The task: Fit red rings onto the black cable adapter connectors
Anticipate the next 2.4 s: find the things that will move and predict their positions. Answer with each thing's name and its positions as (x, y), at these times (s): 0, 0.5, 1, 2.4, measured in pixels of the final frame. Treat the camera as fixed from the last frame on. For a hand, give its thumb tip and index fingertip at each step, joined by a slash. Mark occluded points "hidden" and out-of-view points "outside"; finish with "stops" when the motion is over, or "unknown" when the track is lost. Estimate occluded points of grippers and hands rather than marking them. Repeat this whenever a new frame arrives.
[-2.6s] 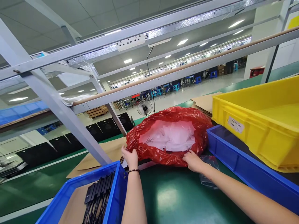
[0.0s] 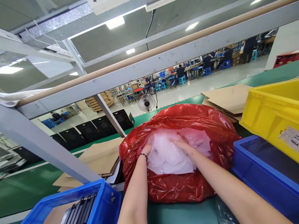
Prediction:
right hand: (168, 139)/(178, 133) (169, 143)/(179, 134) (169, 143)/(177, 137) outside/(233, 199)

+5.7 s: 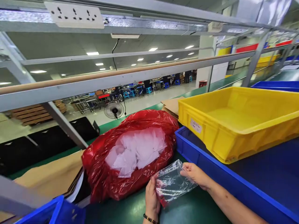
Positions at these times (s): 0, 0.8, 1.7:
right hand: (178, 172)/(187, 172) (176, 174)/(182, 173) (179, 172)/(178, 175)

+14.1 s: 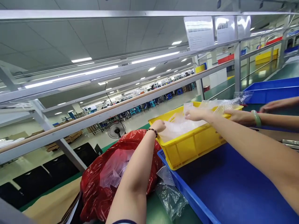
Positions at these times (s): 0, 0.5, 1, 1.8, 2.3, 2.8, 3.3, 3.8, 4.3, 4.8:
large red plastic bag: (117, 175) (117, 175) (117, 175) (117, 175) (117, 175) (117, 175) (121, 177) (119, 175) (126, 179) (123, 187)
bunch of white bubble wrap pouches: (178, 127) (171, 120) (171, 120) (171, 120) (171, 120) (171, 120) hidden hidden hidden hidden
single bubble wrap pouch: (166, 175) (149, 165) (130, 153) (179, 85) hidden hidden hidden hidden hidden hidden
left hand: (164, 127)/(165, 126) (135, 163)/(137, 162) outside/(134, 211) outside/(133, 210) (134, 223)/(133, 209) (135, 222)/(133, 211) (100, 194)/(81, 196) (91, 190)/(84, 186) (81, 189)/(82, 187) (76, 192)/(78, 189)

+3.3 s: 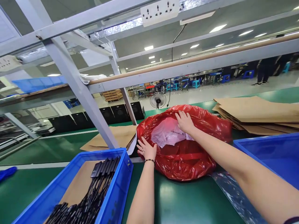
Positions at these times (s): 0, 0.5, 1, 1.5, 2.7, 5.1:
large red plastic bag: (182, 142) (178, 139) (187, 146) (188, 153) (184, 136) (179, 135)
left hand: (154, 144)/(141, 138) (145, 137)/(140, 132) (141, 133)/(141, 132) (140, 134)/(139, 132) (140, 140)/(140, 140) (160, 148)/(160, 146)
right hand: (179, 123)/(177, 113) (180, 104)/(179, 104) (175, 121)/(171, 112) (161, 125)/(157, 125) (177, 140)/(173, 137) unknown

